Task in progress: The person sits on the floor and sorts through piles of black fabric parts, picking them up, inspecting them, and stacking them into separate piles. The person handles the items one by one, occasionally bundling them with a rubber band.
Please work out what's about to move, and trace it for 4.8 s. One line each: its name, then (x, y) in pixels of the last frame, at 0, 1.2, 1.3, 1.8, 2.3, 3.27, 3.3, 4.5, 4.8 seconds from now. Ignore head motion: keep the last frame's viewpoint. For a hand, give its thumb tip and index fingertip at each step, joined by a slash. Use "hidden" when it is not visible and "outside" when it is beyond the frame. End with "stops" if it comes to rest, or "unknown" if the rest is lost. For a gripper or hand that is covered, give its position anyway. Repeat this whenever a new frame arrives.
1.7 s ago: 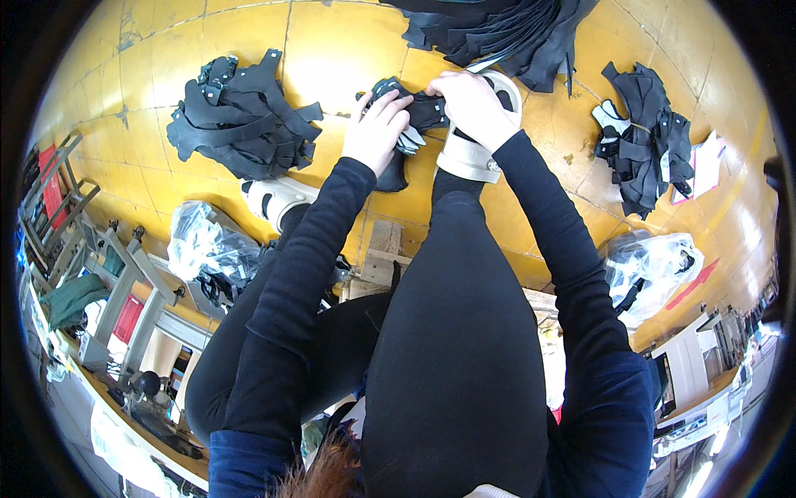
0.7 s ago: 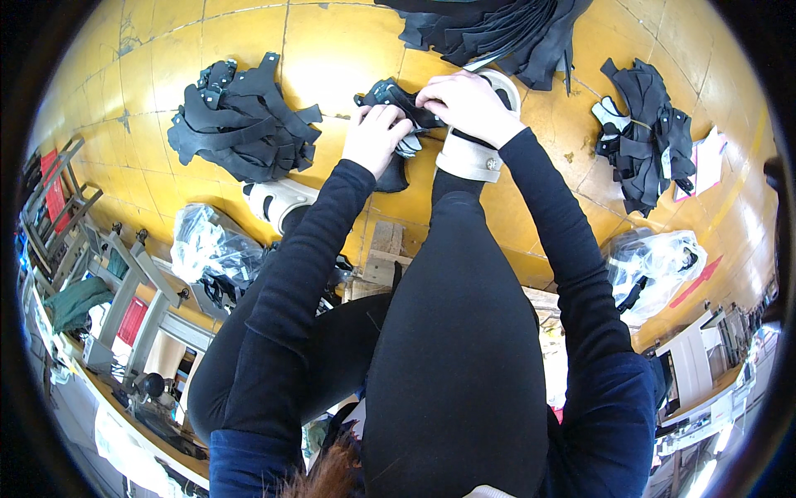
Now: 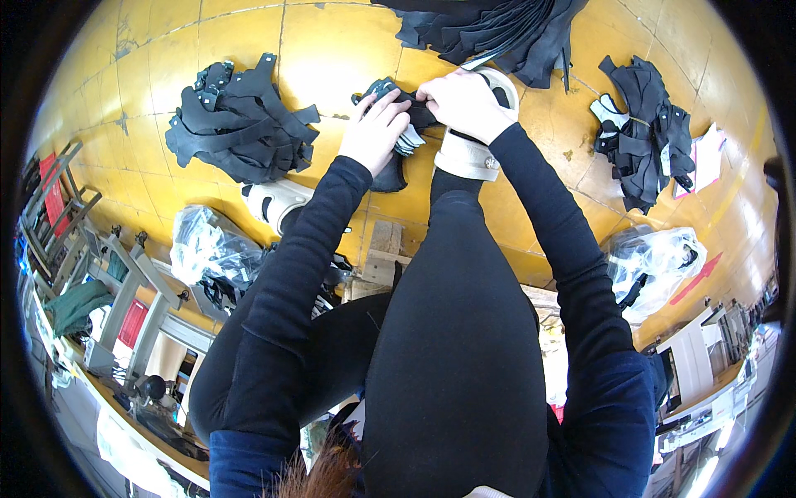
black Y-shaped fabric part: (408, 134) (388, 150) (394, 186) (532, 16) (525, 18) stops
black Y-shaped fabric part: hidden hidden hidden (404, 123) (403, 125) (218, 138) (216, 141) stops
left hand: (389, 133)/(402, 123) (357, 123)/(392, 120) (354, 123)/(386, 124) (391, 137)/(401, 103) (394, 134)/(406, 98) (186, 157)/(184, 146) (180, 154)/(177, 143) (381, 121)/(385, 112) (376, 124)/(379, 118)
right hand: (428, 101)/(424, 98) (400, 156)/(398, 145) (402, 180)/(396, 166) (559, 30)/(571, 17) (449, 89)/(436, 67) (432, 124)/(420, 108) (431, 120)/(420, 105) (441, 93)/(435, 86) (424, 102)/(422, 93)

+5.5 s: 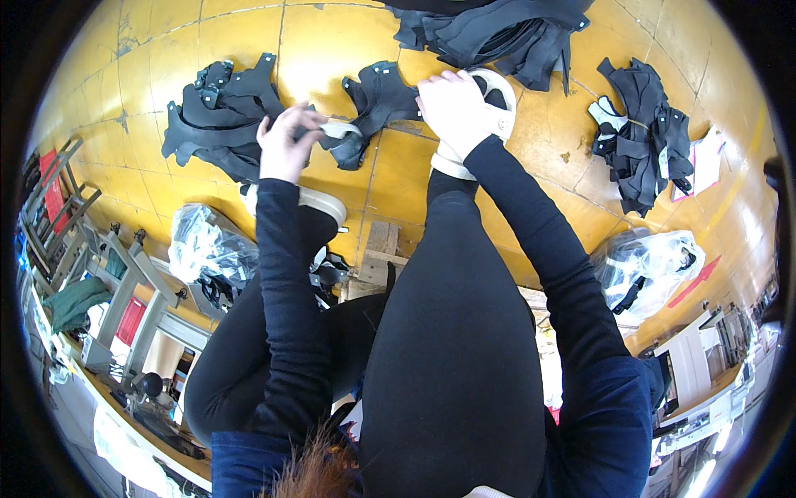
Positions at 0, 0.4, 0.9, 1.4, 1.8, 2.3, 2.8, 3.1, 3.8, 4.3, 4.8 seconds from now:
black Y-shaped fabric part: (331, 129) (215, 123) (367, 52) (471, 32) stops
black Y-shaped fabric part: hidden hidden hidden hidden (392, 103) (382, 134) (392, 130) (393, 137) (374, 145) (368, 144) (375, 144)
left hand: (320, 131)/(316, 128) (191, 126)/(182, 119) (345, 72)/(341, 24) (399, 30)/(396, 6) (393, 100)/(366, 98) (374, 126)/(361, 97) (396, 108)/(374, 102) (392, 107)/(378, 108) (380, 128)/(366, 109) (363, 137)/(361, 104) (369, 132)/(368, 109)
right hand: (420, 100)/(426, 91) (421, 101)/(428, 93) (422, 100)/(429, 94) (422, 99)/(429, 96) (400, 135)/(404, 129) (421, 109)/(417, 98) (416, 112)/(421, 107) (403, 113)/(413, 106) (394, 136)/(391, 130) (413, 104)/(405, 98) (411, 102)/(396, 91)

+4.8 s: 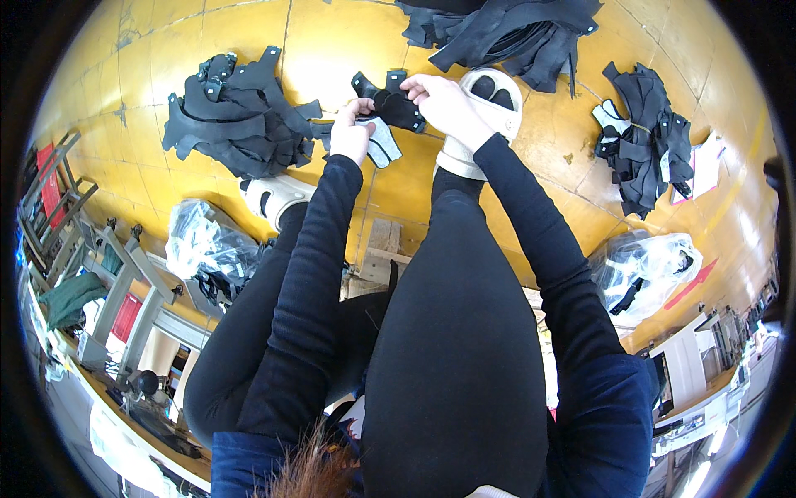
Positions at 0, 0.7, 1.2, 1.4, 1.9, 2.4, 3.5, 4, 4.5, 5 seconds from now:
black Y-shaped fabric part: (378, 141) (375, 149) (387, 137) (392, 140) (377, 188) (376, 119) (379, 118) (387, 140) (197, 125) (198, 132)
black Y-shaped fabric part: (396, 107) (388, 128) (464, 123) (525, 30) (513, 27) (513, 27) (513, 27) (513, 27) (513, 27) hidden
black Y-shaped fabric part: hidden (387, 102) (387, 102) (387, 102) (379, 111) (390, 101) (395, 114) (382, 106) (412, 97) (483, 45)
left hand: (372, 129)/(371, 106) (369, 137)/(389, 114) (362, 142)/(396, 115) (361, 142)/(390, 112) (347, 179)/(363, 181) (385, 130)/(370, 114) (389, 125)/(371, 104) (377, 132)/(379, 135) (226, 131)/(202, 119) (200, 142)/(181, 155)
right hand: (416, 99)/(401, 88) (401, 132)/(397, 128) (474, 131)/(474, 115) (574, 38)/(584, 9) (401, 110)/(409, 89) (406, 99)/(406, 93) (407, 96)/(402, 87) (384, 117)/(393, 105) (426, 104)/(427, 96) (512, 54)/(515, 42)

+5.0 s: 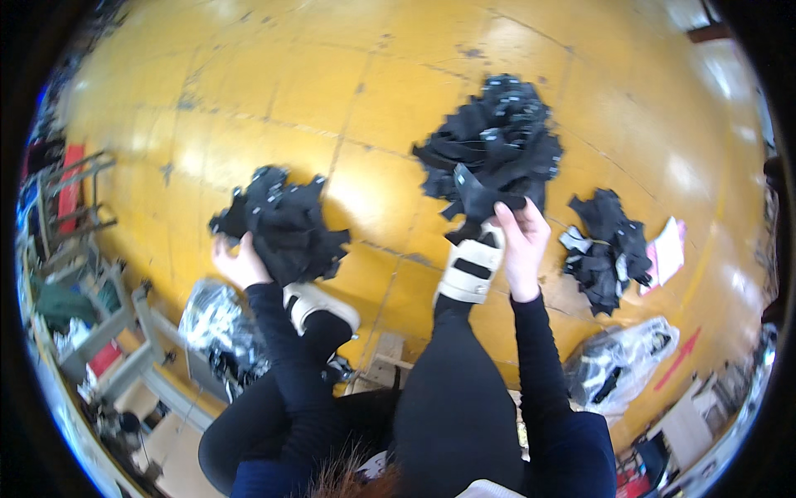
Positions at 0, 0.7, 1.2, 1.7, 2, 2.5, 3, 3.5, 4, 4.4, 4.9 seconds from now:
thick bundle of black fabric parts: (602, 245) (602, 245) (602, 247) (606, 249) (628, 262) (407, 237) (411, 240) (396, 246) (394, 232) (353, 223) (343, 236)
yellow rubber band: hidden (604, 243) hidden hidden hidden (402, 232) (398, 242) (392, 255) (400, 269) (399, 268) (429, 269)
black Y-shaped fabric part: (249, 227) (267, 234) (267, 234) (267, 234) (267, 234) (267, 234) (267, 234) (267, 234) (267, 234) hidden hidden
black Y-shaped fabric part: (478, 203) (502, 157) stops
left hand: (244, 234)/(223, 239) (238, 215)/(223, 209) (257, 209)/(253, 198) (283, 211)/(281, 199) (337, 209)/(338, 197) (376, 214)/(380, 216) (412, 260)/(387, 226) (385, 245)/(396, 239) (394, 234)/(402, 220) (342, 206)/(359, 200) (328, 224)/(352, 219)
right hand: (496, 208)/(499, 198) (466, 161)/(479, 129) (582, 237)/(615, 225) (599, 243)/(621, 233) (619, 279)/(626, 274) (457, 290)/(437, 271) (445, 268)/(440, 254) (427, 271)/(422, 259) (420, 286)/(422, 282) (429, 291)/(435, 286) (461, 293)/(463, 286)

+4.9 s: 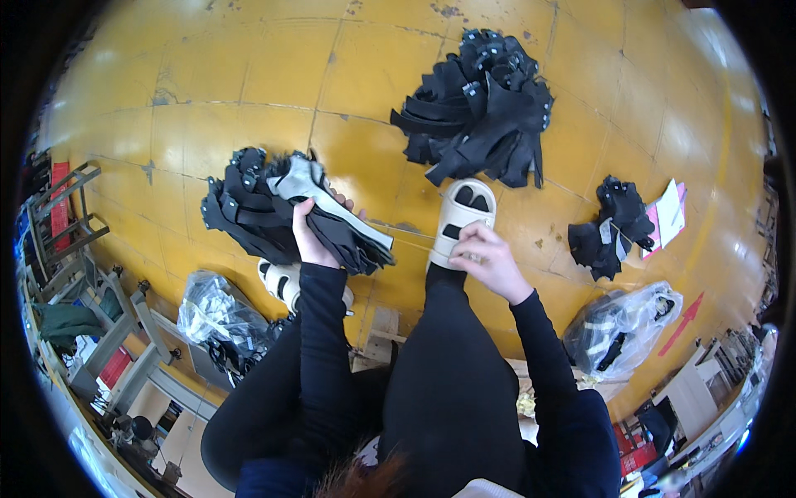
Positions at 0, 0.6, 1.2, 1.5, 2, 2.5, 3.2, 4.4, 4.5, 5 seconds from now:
thick bundle of black fabric parts: (323, 212) (382, 213) (396, 221) (404, 219) (410, 224) stops
yellow rubber band: (417, 239) (550, 243) (535, 239) stops
black Y-shaped fabric part: hidden hidden hidden (398, 212) (398, 216) (361, 227) (264, 213) stops
black Y-shaped fabric part: hidden hidden hidden hidden hidden (395, 191) (404, 201) (386, 261) (388, 253) (415, 201)
left hand: (307, 201)/(333, 193) (379, 214)/(378, 210) (401, 239)/(374, 219) (409, 239)/(383, 213) (387, 219)/(393, 209) (355, 229)/(353, 228) (377, 202)/(379, 180) (362, 184)/(363, 172) (361, 185)/(361, 170) (353, 186)/(350, 169)
right hand: (453, 262)/(455, 255) (548, 241)/(555, 234) (413, 216)/(405, 197) (422, 213)/(421, 198) (414, 219)/(412, 215) (401, 190)/(401, 181) (427, 208)/(424, 195) (395, 268)/(394, 261) (398, 260)/(397, 252) (438, 215)/(434, 202)

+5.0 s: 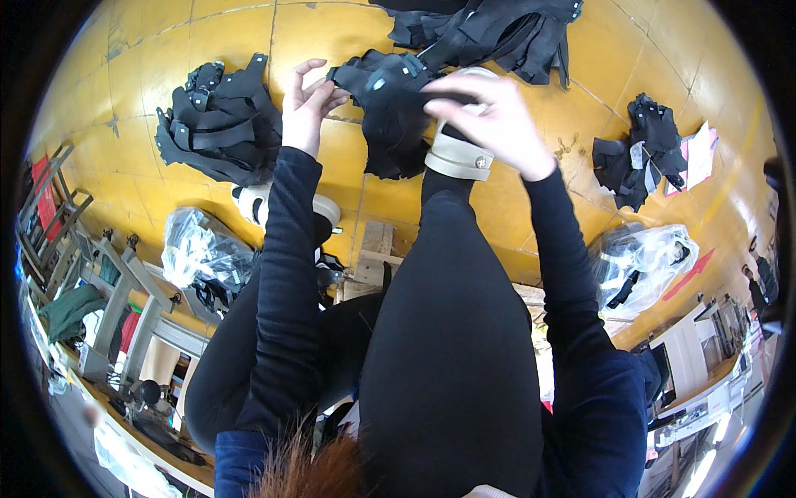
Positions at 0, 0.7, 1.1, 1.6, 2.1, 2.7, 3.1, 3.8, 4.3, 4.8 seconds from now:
black Y-shaped fabric part: (404, 93) (501, 25) (501, 25) (501, 25) hidden hidden hidden hidden hidden hidden
black Y-shaped fabric part: hidden (388, 89) (390, 93) (402, 115) (187, 135) (205, 146) stops
black Y-shaped fabric part: hidden hidden hidden hidden (369, 109) (383, 112) (395, 97) (399, 119) (400, 102) (398, 118)
left hand: (327, 84)/(322, 64) (376, 92)/(375, 67) (383, 111)/(385, 88) (415, 124)/(405, 108) (165, 148)/(170, 152) (170, 144)/(144, 159) (390, 105)/(388, 66) (376, 112)/(394, 105) (387, 110)/(393, 104) (382, 125)/(390, 113)
right hand: (435, 109)/(428, 92) (402, 73)/(390, 57) (404, 70)/(390, 58) (413, 73)/(402, 60) (387, 100)/(390, 92) (394, 109)/(398, 99) (406, 88)/(400, 73) (420, 61)/(415, 64) (421, 99)/(419, 93) (408, 80)/(406, 52)

